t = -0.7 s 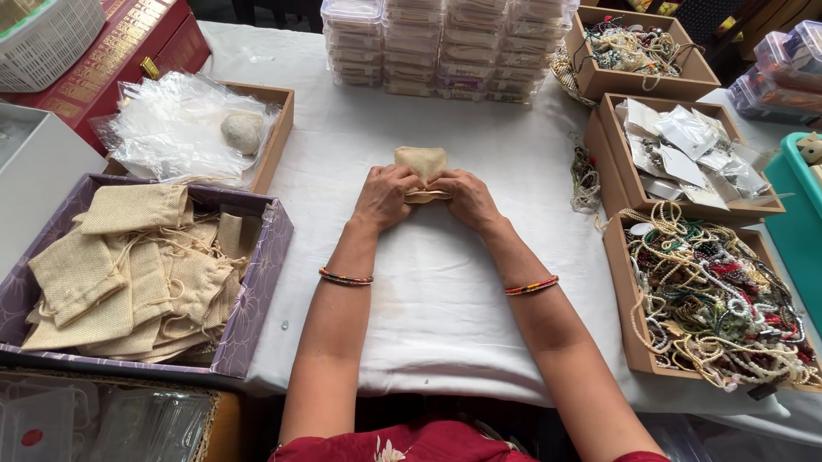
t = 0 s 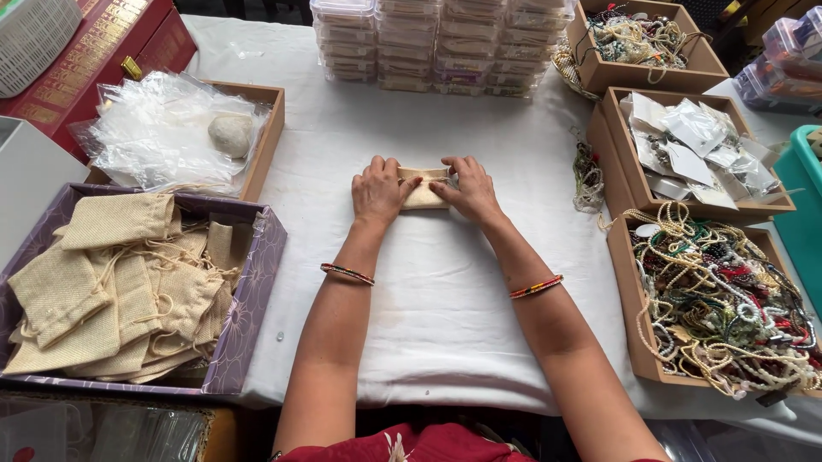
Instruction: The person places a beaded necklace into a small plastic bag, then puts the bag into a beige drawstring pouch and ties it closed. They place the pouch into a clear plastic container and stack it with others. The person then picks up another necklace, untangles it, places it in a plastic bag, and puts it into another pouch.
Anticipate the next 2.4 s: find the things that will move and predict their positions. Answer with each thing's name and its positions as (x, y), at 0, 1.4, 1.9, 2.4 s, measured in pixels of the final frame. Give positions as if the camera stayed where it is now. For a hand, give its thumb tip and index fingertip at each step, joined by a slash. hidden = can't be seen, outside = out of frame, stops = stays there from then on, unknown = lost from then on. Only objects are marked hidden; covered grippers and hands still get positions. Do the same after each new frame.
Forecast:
left hand: (421, 181)/(398, 176) (399, 186)/(413, 169) (416, 191)/(422, 162) (411, 190)/(403, 157)

